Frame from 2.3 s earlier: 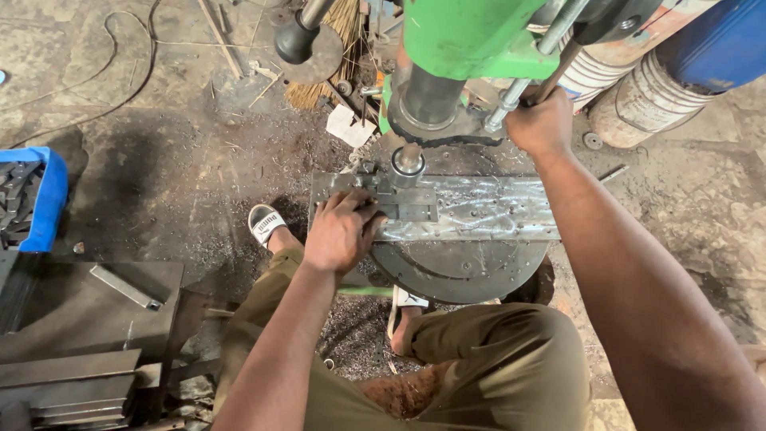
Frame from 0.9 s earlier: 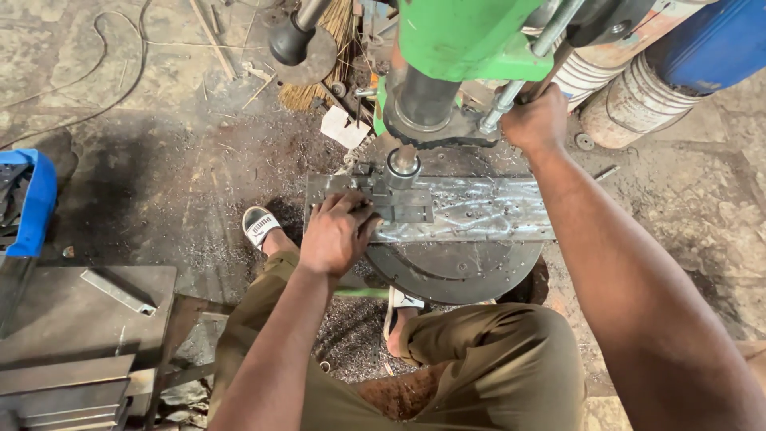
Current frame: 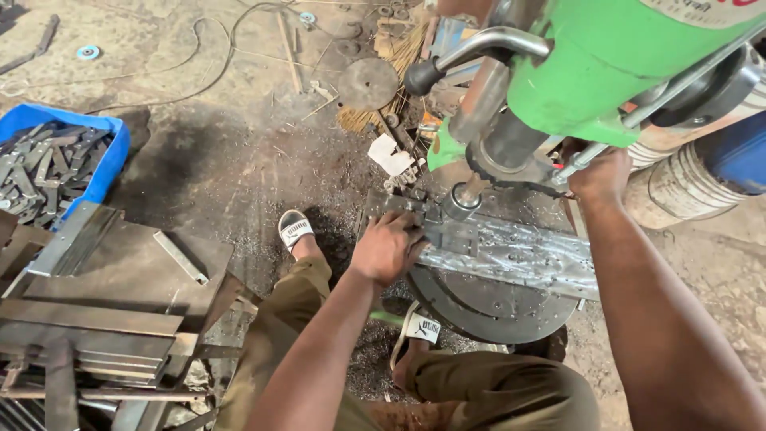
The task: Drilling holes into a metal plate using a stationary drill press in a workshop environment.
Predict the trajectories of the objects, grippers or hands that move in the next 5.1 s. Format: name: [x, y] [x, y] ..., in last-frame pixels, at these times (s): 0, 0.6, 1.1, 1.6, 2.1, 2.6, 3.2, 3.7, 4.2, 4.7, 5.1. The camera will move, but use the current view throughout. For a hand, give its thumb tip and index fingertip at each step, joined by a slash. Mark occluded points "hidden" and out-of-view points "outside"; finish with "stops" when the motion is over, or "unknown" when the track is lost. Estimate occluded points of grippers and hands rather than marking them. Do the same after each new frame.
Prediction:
drill press feed lever: [577, 148] [583, 153] hidden hidden hidden hidden hidden hidden [681, 220] outside outside
right hand: [583, 131]/[582, 125] [597, 132]/[596, 128] [596, 127]/[597, 122] [597, 109]/[600, 100] [600, 109]/[597, 108] [607, 109]/[598, 104] [600, 110]/[594, 106] [586, 131]/[586, 128] [642, 262]/[724, 228] outside [593, 228]/[594, 223]

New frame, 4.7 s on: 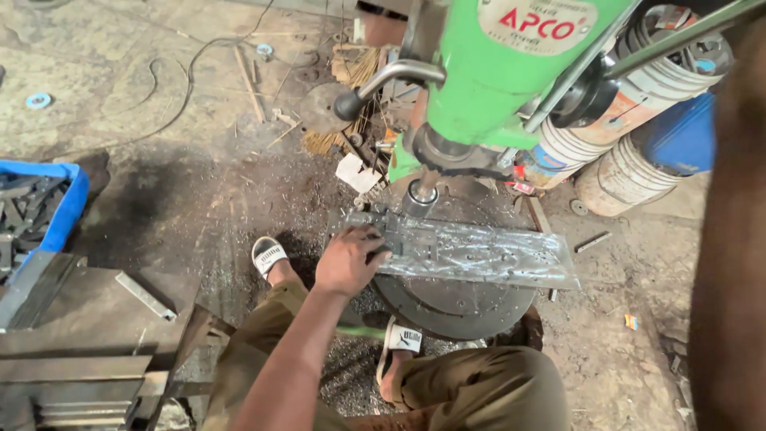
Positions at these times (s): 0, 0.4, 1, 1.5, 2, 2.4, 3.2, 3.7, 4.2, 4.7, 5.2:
flat steel strip with drilled holes: [409, 248] [412, 250] [423, 249] [420, 250] [422, 253] [418, 257] [463, 256] [464, 252] [496, 316] [416, 343] [409, 378]
left hand: [386, 254]/[382, 241] [388, 255]/[380, 239] [373, 246]/[370, 233] [374, 247]/[370, 232] [374, 252]/[378, 234] [378, 252]/[382, 232] [362, 230]/[364, 217] [353, 232]/[355, 208] [372, 311]/[361, 259] [351, 428]/[349, 368] [377, 419]/[381, 370]
right hand: [752, 0]/outside [535, 219]/[536, 215] [451, 248]/[450, 230] [445, 249]/[443, 234] [445, 254]/[445, 236] [442, 257]/[444, 237] [488, 267]/[485, 253] [492, 257]/[487, 250] [519, 349]/[513, 343] [442, 356]/[440, 351] [421, 375]/[413, 367]

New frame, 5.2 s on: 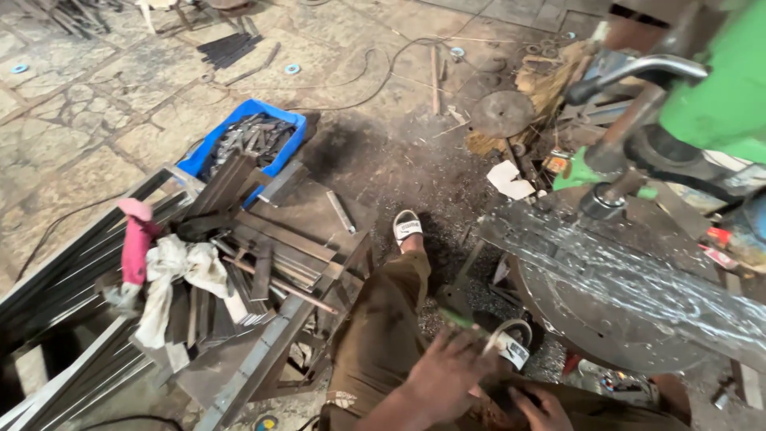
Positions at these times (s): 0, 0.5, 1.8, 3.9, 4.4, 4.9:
flat steel strip with drilled holes: [500, 389] [492, 376] [500, 350] hidden hidden [550, 413]
flat steel strip with drilled holes: hidden hidden hidden [287, 184] [280, 188] [296, 238]
left hand: [474, 387]/[492, 346] [465, 369]/[479, 318] [486, 369]/[474, 353] [291, 196]/[269, 188] [283, 198]/[259, 189] [303, 263]/[305, 253]
right hand: [514, 392]/[506, 382] [509, 390]/[505, 385] [533, 380]/[516, 377] unknown

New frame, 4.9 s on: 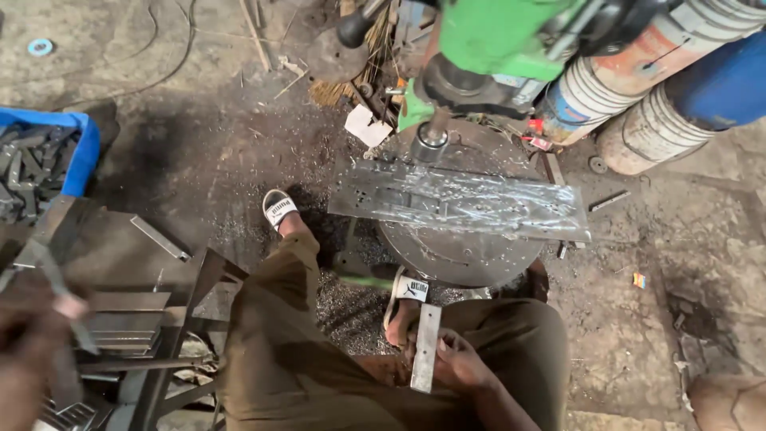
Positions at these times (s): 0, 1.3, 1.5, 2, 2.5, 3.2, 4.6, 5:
flat steel strip with drilled holes: [426, 347] [395, 382] [396, 381] [384, 383] [362, 406] [362, 423] outside outside
flat steel strip with drilled holes: [65, 297] [368, 367] [375, 368] [378, 379] [356, 409] [356, 427] outside outside
left hand: [91, 324]/[92, 309] [372, 401]/[381, 371] [380, 405]/[384, 373] [383, 411]/[392, 373] outside/[372, 401] outside/[370, 402] outside outside
right hand: [442, 343]/[413, 339] [399, 407]/[414, 377] [401, 405]/[414, 375] [393, 408]/[405, 377] outside/[405, 374] outside/[383, 381] outside/[390, 422] outside/[393, 423]

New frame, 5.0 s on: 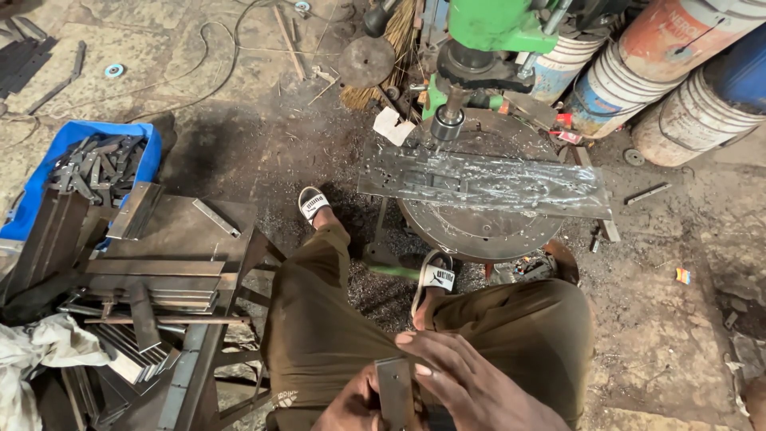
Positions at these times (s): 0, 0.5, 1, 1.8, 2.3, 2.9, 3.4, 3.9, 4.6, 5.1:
flat steel strip with drilled holes: [396, 395] [397, 387] [397, 380] [427, 358] [428, 359] [441, 367] [454, 399] [469, 406] [477, 407] [446, 386]
flat steel strip with drilled holes: [391, 395] [392, 388] [390, 381] [423, 359] [424, 361] [439, 370] [454, 403] [469, 409] [479, 411] [446, 389]
left hand: [384, 411]/[409, 393] [376, 407]/[409, 390] [384, 398]/[402, 372] [429, 391]/[428, 352] [425, 389]/[423, 348] [401, 383]/[408, 347] [406, 395]/[405, 361] [405, 402]/[409, 386] [388, 399]/[404, 368] [425, 410]/[412, 367]
right hand: [427, 417]/[420, 364] [419, 416]/[408, 353] [419, 402]/[419, 340] [433, 369]/[429, 332] [438, 370]/[432, 338] [443, 392]/[441, 352] [493, 424]/[492, 370] [506, 420]/[508, 381] [503, 415]/[496, 385] [488, 408]/[463, 350]

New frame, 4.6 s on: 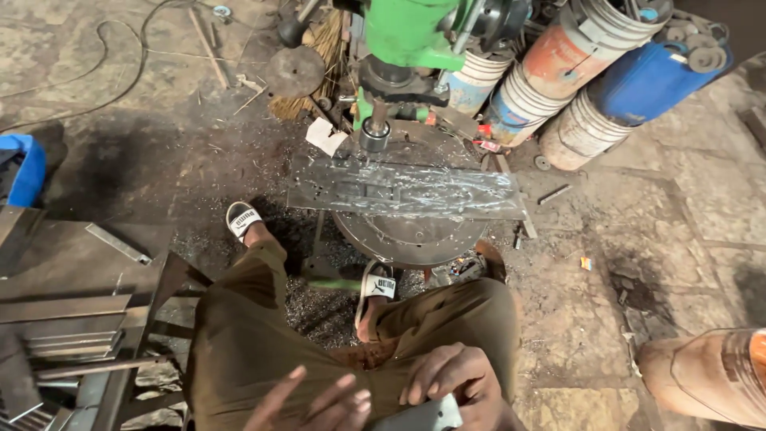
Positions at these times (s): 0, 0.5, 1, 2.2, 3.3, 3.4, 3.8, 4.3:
flat steel strip with drilled holes: [421, 418] [390, 401] [340, 379] outside outside outside [2, 237] [4, 239]
flat steel strip with drilled holes: [423, 421] [390, 404] [345, 379] outside [2, 240] outside [11, 238] [12, 241]
left hand: [333, 424]/[347, 388] [371, 430]/[354, 387] [321, 400]/[354, 392] outside [11, 248]/outside [19, 248]/outside [31, 258]/outside [28, 262]/outside
right hand: [446, 421]/[437, 392] [431, 416]/[404, 361] [389, 384]/[381, 355] [382, 344]/[381, 334] [388, 356]/[387, 345] stops

